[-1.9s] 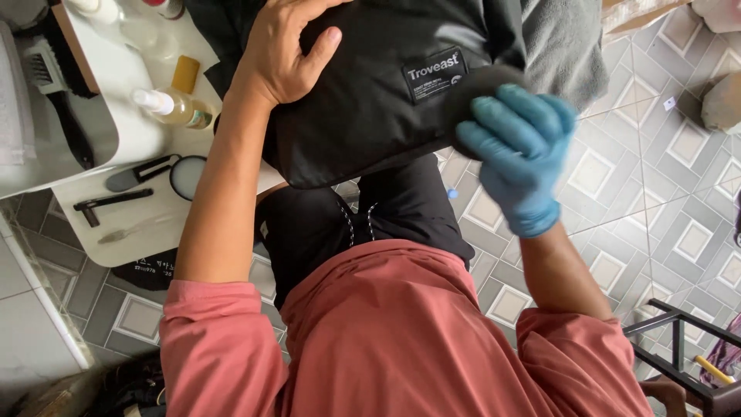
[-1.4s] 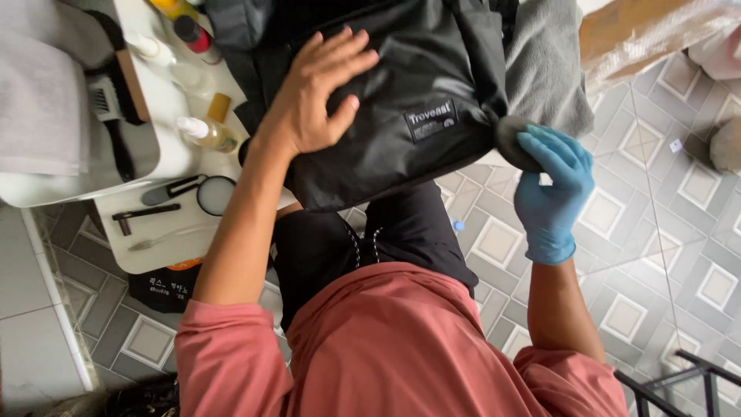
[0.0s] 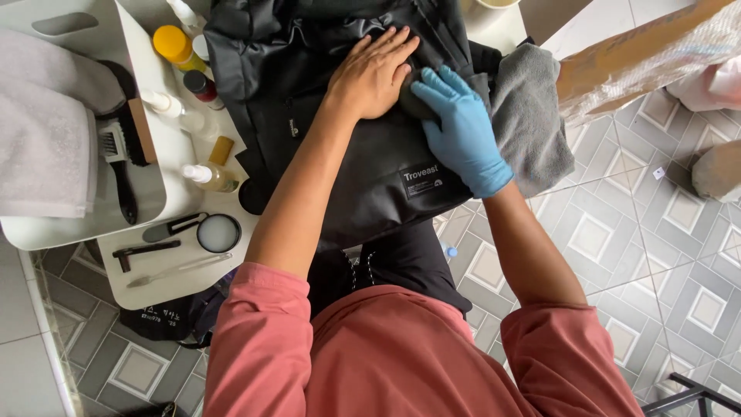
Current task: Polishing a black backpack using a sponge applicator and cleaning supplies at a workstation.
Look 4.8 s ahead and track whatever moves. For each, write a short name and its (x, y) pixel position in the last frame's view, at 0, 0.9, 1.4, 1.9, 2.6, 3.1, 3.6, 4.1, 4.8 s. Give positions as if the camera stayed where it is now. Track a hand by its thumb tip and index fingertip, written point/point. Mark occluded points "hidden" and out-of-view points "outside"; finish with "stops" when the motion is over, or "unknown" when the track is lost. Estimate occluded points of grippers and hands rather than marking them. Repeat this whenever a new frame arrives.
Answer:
black backpack: (353, 98) (353, 103) (350, 103) (354, 102) (360, 100) (333, 97) stops
round dark sponge applicator: (424, 97) (443, 133) (429, 103) (470, 160) (404, 182) (411, 143) (381, 129) (305, 115) (275, 211)
left hand: (407, 62)/(417, 37) (407, 63)/(418, 39) (405, 61)/(417, 37) (408, 61)/(418, 37) (409, 62)/(420, 35) (356, 203)/(362, 168) (352, 248)/(352, 224) (351, 247)/(341, 249) (343, 251)/(326, 263)
right hand: (434, 119)/(416, 85) (459, 161)/(431, 133) (450, 127)/(426, 88) (480, 173)/(449, 146) (391, 211)/(394, 168) (398, 170)/(408, 115) (375, 164)/(356, 122) (303, 142)/(282, 114) (285, 225)/(264, 205)

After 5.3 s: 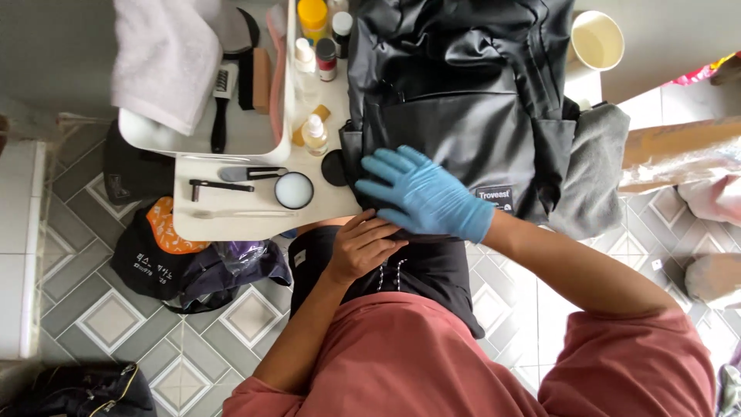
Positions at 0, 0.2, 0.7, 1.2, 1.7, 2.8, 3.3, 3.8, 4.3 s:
black backpack: (457, 98) (460, 102) (461, 102) (461, 102) (457, 121) (464, 102) (462, 104) (468, 120) (461, 133)
round dark sponge applicator: (373, 183) (464, 110) (490, 128) (501, 140) (445, 208) (516, 219) (491, 243) (490, 271) (539, 223)
left hand: (409, 238)/(395, 244) (408, 238)/(394, 243) (410, 239)/(396, 245) (409, 233)/(402, 227) (431, 140)/(436, 102) (448, 203)/(438, 150) (430, 197)/(434, 183) (435, 242)/(440, 234) (433, 251)/(437, 243)
right hand: (379, 207)/(361, 177) (443, 140)/(445, 93) (463, 155)/(473, 108) (475, 153)/(488, 111) (428, 228)/(433, 196) (505, 226)/(523, 198) (489, 253)/(485, 221) (489, 280)/(476, 259) (535, 233)/(531, 205)

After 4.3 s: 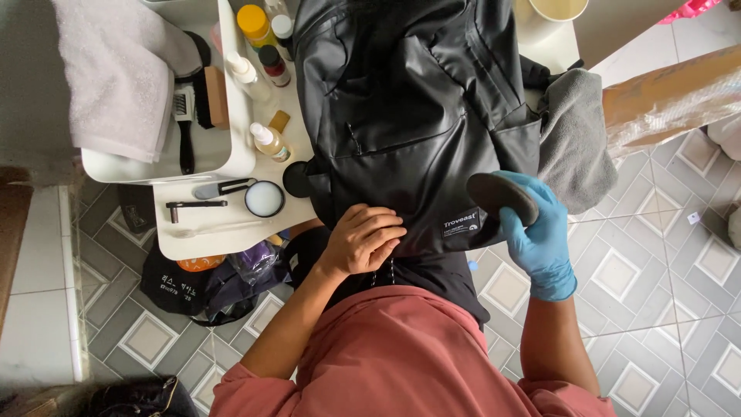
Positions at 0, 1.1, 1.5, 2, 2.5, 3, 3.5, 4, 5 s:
black backpack: (415, 116) (408, 121) (408, 121) (408, 121) (414, 117) (422, 115) (431, 117) (425, 111) (392, 131)
round dark sponge applicator: (502, 198) (487, 193) (485, 192) (480, 192) (492, 57) (490, 2) (578, 10) (527, 80) (437, 205)
round tin of white polish: (264, 198) (264, 198) (261, 194) (249, 197) (245, 204) stops
left hand: (398, 241)/(405, 232) (309, 205)/(281, 174) (294, 202)/(285, 174) (291, 202)/(277, 167) (340, 90)/(325, 63) (338, 70)/(327, 46) (308, 23)/(300, 56) outside/(307, 34) (285, 210)/(248, 186)
right hand: (499, 208)/(493, 180) (485, 202)/(488, 178) (484, 201)/(487, 177) (481, 201)/(481, 177) (501, 69)/(514, 39) outside/(522, 2) outside outside (451, 221)/(436, 196)

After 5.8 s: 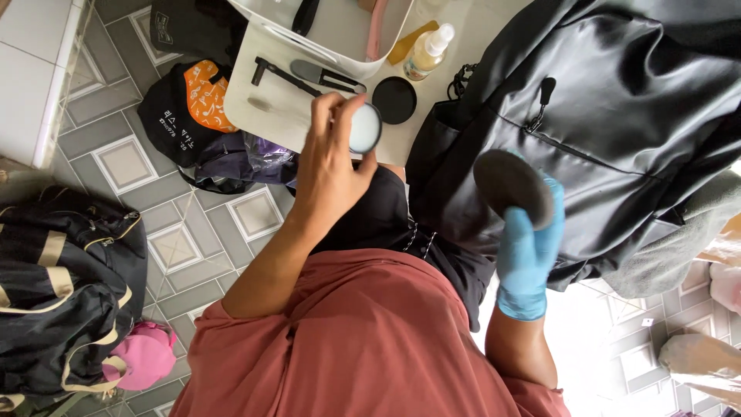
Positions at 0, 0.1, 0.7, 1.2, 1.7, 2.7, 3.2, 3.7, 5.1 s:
round dark sponge applicator: (513, 189) (483, 185) (420, 187) (474, 180) (433, 188) (562, 210) (585, 237) (586, 239) (585, 226)
round tin of white polish: (360, 129) (371, 137) (396, 169) (400, 163) (418, 155) (332, 108) (331, 105) (329, 115) (342, 104)
left hand: (368, 155)/(364, 97) (376, 167)/(376, 103) (405, 168)/(412, 132) (404, 177)/(402, 123) (412, 183)/(413, 116) (354, 130)/(326, 89) (346, 122)/(310, 81) (341, 125)/(298, 90) (418, 144)/(412, 121)
right hand: (511, 207)/(525, 170) (479, 199)/(482, 155) (412, 199)/(414, 160) (484, 192)/(476, 171) (430, 202)/(428, 169) (588, 227)/(584, 209) (609, 258)/(606, 243) (605, 261)/(609, 247) (610, 244)/(602, 217)

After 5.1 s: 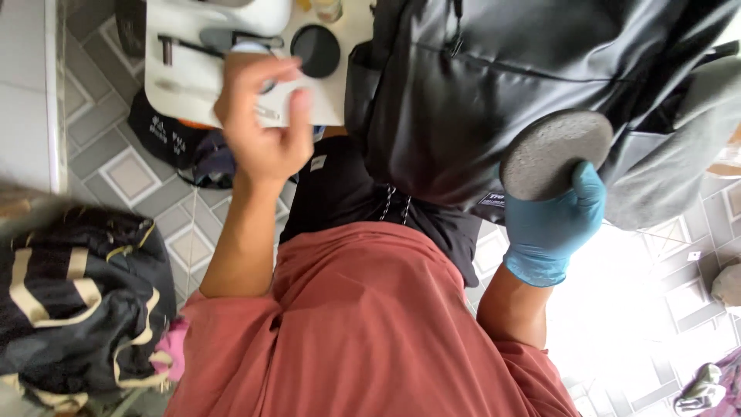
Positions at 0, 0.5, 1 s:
black backpack: (527, 70) (543, 48) (559, 28)
round dark sponge applicator: (557, 155) (577, 102) outside
right hand: (585, 170)/(578, 141) (582, 118)/(598, 79) outside

